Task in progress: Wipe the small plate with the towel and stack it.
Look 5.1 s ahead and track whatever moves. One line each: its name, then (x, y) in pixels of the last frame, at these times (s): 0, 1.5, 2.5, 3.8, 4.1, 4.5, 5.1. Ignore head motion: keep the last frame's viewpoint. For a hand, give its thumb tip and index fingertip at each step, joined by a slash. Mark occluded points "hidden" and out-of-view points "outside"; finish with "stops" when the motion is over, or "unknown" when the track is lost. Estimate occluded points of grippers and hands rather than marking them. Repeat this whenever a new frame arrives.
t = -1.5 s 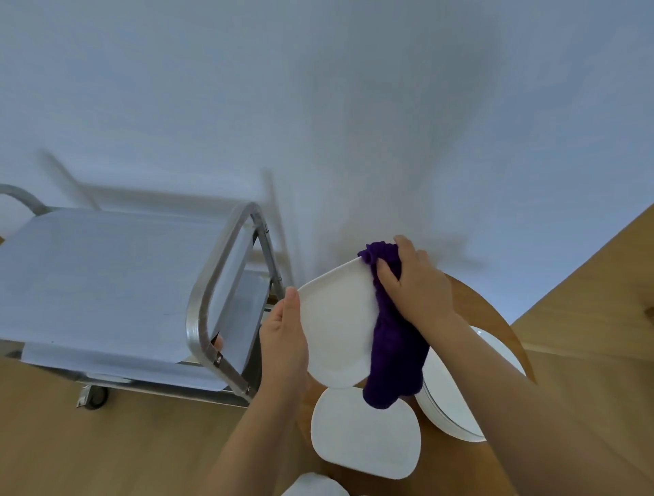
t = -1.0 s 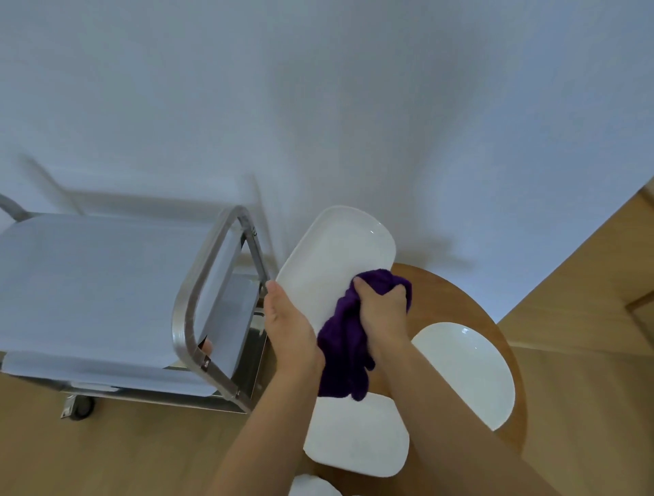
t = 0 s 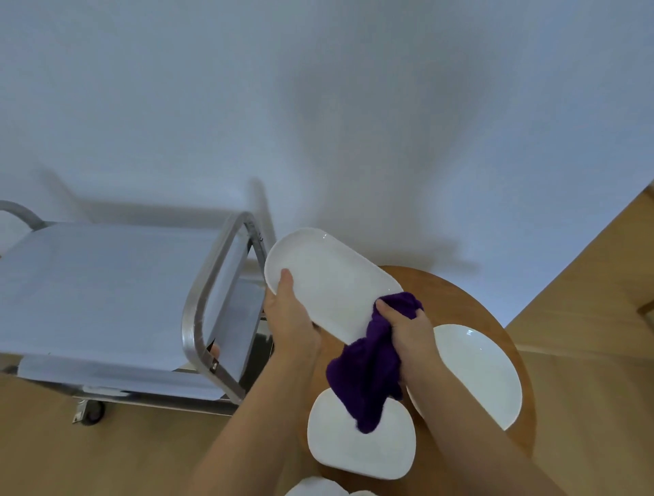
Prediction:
purple towel: (372, 360) (336, 305) (402, 320) (369, 307) (356, 327) (388, 358) (371, 331)
small white oblong plate: (333, 286) (364, 300) (347, 337) (338, 279) (323, 280) (332, 294) (334, 321)
left hand: (289, 268)/(289, 268) (304, 270)/(320, 281) (343, 356)/(345, 329) (315, 276)/(341, 286) (297, 280)/(331, 283) (298, 294)/(328, 289) (301, 272)/(325, 313)
right hand: (374, 299)/(387, 298) (314, 379)/(316, 348) (409, 266)/(413, 263) (335, 313)/(331, 281) (351, 310)/(351, 277) (366, 284)/(372, 258) (351, 342)/(361, 322)

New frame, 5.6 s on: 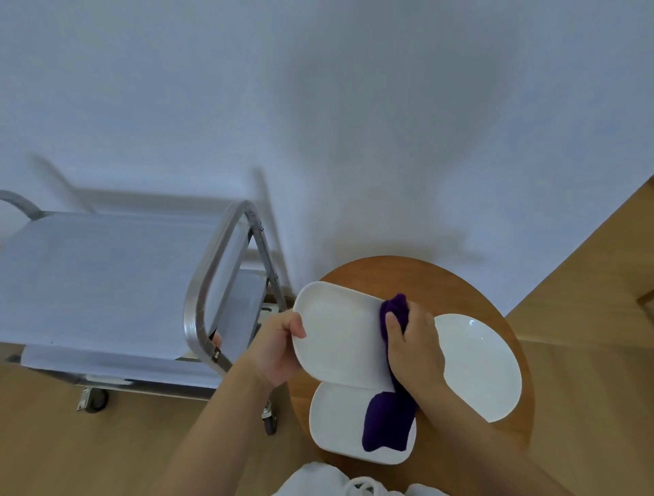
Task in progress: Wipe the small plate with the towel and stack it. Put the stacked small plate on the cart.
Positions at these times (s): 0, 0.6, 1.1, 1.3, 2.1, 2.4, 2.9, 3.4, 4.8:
purple towel: (393, 394) (358, 341) (397, 339) (411, 389) (425, 452) (459, 461) (439, 446) (473, 462) (473, 462)
small white oblong plate: (347, 335) (353, 333) (345, 346) (341, 359) (362, 413) (363, 413) (359, 422) (360, 419) (299, 399)
stack of small white oblong plates: (356, 421) (356, 421) (356, 421) (356, 421) (356, 421) (356, 421) (356, 421) (359, 425) (302, 405)
left hand: (308, 340)/(330, 312) (318, 351)/(334, 318) (298, 355)/(322, 325) (298, 356)/(314, 334) (324, 385)/(324, 390) (326, 383)/(314, 387) (323, 393)/(315, 399) (327, 399)/(318, 400) (246, 388)/(250, 395)
right hand: (391, 308)/(399, 298) (321, 366)/(314, 347) (386, 351)/(390, 339) (401, 346)/(405, 333) (430, 403)/(437, 390) (460, 402)/(460, 398) (427, 447)/(431, 430) (414, 409)/(418, 414) (337, 361)/(338, 361)

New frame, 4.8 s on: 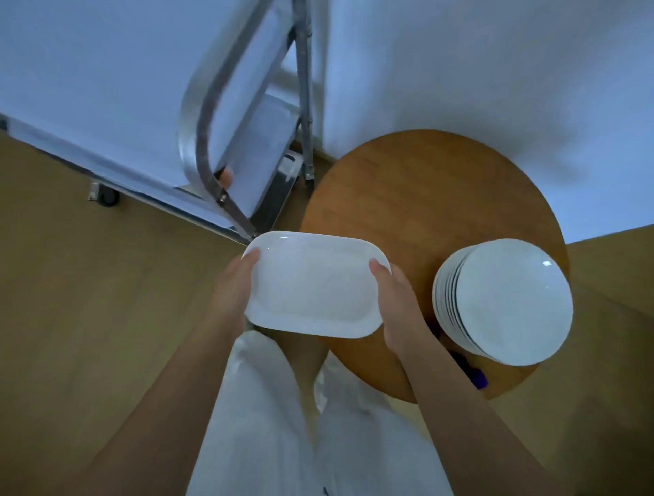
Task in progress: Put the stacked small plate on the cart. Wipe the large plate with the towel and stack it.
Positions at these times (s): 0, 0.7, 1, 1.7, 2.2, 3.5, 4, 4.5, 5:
purple towel: (472, 374) (472, 374) (472, 374) (472, 374) (472, 374) (472, 374) (472, 374) (472, 374) (445, 364)
small white oblong plate: (317, 283) (18, 183) (21, 90) (132, 17) (138, 37) (146, 36) stops
stack of small white oblong plates: (317, 287) (62, 198) (61, 115) (150, 42) (154, 61) (146, 75) stops
left hand: (257, 250)/(260, 256) outside outside outside/(111, 7) (111, 9)/(122, 28) (251, 129)/(266, 125) (380, 293)/(390, 273) (461, 291)/(435, 288) (468, 300)/(442, 300)
right hand: (373, 257)/(372, 255) (108, 151)/(107, 159) (114, 74)/(119, 84) (185, 13)/(199, 33) (190, 38)/(193, 48) (277, 214)/(275, 209) (386, 381)/(384, 380) (434, 363)/(441, 361) (433, 372)/(436, 353)

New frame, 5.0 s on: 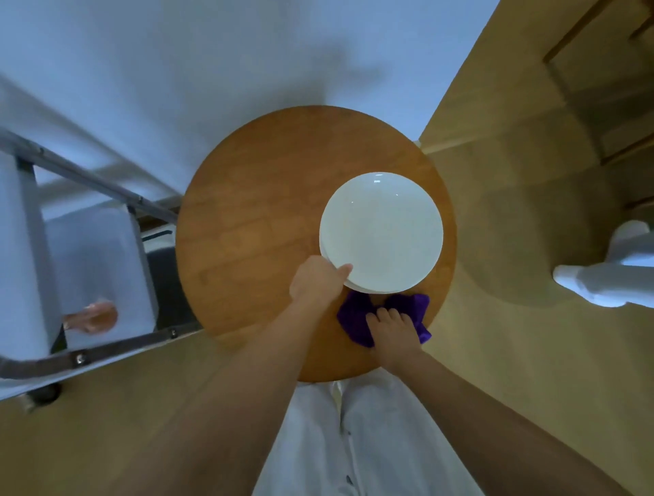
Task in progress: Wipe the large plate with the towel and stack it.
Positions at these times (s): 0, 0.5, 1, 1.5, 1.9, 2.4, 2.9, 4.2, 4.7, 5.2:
purple towel: (382, 315) (386, 343) (421, 296) (399, 265) (332, 231) (272, 288) (286, 230) (256, 235) (261, 233) (290, 239)
large round white plate: (381, 232) (381, 233) (374, 237) (357, 253) (359, 262) (275, 230) (234, 246) (197, 197) (200, 222) (217, 288)
left hand: (346, 262)/(331, 276) (335, 260)/(332, 269) (315, 242)/(322, 239) (264, 239)/(282, 234) (236, 242)/(265, 251) (120, 221)/(167, 210) (77, 170)/(149, 182) (108, 217)/(110, 203) (51, 216)/(75, 200) (54, 218)/(129, 255)
right hand: (374, 333)/(368, 313) (392, 328)/(400, 334) (447, 281)/(450, 281) (366, 241)/(412, 190) (278, 174)/(345, 125) (136, 314)/(126, 218) (312, 296)/(222, 275) (246, 262)/(183, 217) (284, 285)/(204, 251) (322, 294)/(244, 264)

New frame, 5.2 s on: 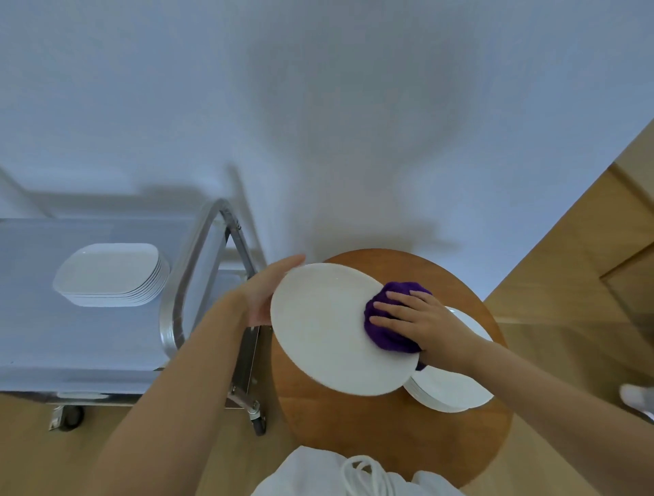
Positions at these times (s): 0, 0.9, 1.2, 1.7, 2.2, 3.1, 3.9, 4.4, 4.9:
purple towel: (394, 317) (405, 327) (388, 230) (384, 270) (408, 281) (377, 299) (405, 320) (417, 324) (373, 255)
large round white plate: (344, 328) (344, 262) (347, 281) (347, 288) (351, 255) (339, 241) (344, 254) (334, 260) (355, 272)
left hand: (306, 254)/(324, 284) (332, 278)/(309, 249) (347, 282)/(331, 265) (355, 297)/(329, 273) (343, 263)/(315, 239) (339, 217)/(356, 227) (396, 303)/(377, 253) (282, 241)/(298, 239) (313, 240)/(330, 237)
right hand: (412, 360)/(370, 317) (399, 282)/(395, 285) (357, 235)/(379, 193) (397, 198)/(389, 184) (415, 215)/(427, 193) (392, 224)/(387, 233) (382, 251)/(368, 251) (402, 249)/(402, 256) (335, 247)/(346, 217)

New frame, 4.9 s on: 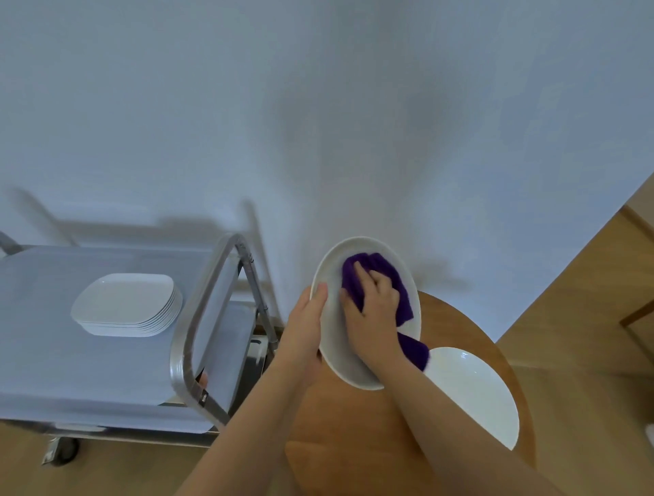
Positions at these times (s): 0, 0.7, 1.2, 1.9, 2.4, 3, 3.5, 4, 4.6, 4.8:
purple towel: (383, 297) (386, 368) (424, 395) (433, 399) (482, 393) (484, 408) (476, 401) (400, 329) (399, 353) (385, 339)
large round white plate: (365, 313) (344, 373) (329, 374) (332, 386) stops
large round white plate: (469, 399) (469, 399) (469, 399) (469, 399) (469, 399) (462, 388) (442, 371) (426, 343) (382, 313) (384, 302)
left hand: (326, 280)/(341, 277) (299, 339)/(327, 345) (302, 364)/(310, 369) (320, 393)/(306, 406) (423, 397)/(406, 403) (425, 359)/(427, 373) (396, 341)/(404, 348) (360, 307)/(389, 316) (349, 252)/(361, 272) (357, 272)/(342, 269)
right hand: (346, 287)/(358, 258) (370, 396)/(357, 379) (426, 374)/(426, 354) (433, 382)/(435, 362) (487, 379)/(488, 355) (489, 389)/(487, 369) (460, 358)/(482, 342) (377, 318)/(386, 287) (388, 393)/(378, 349) (377, 367)/(372, 334)

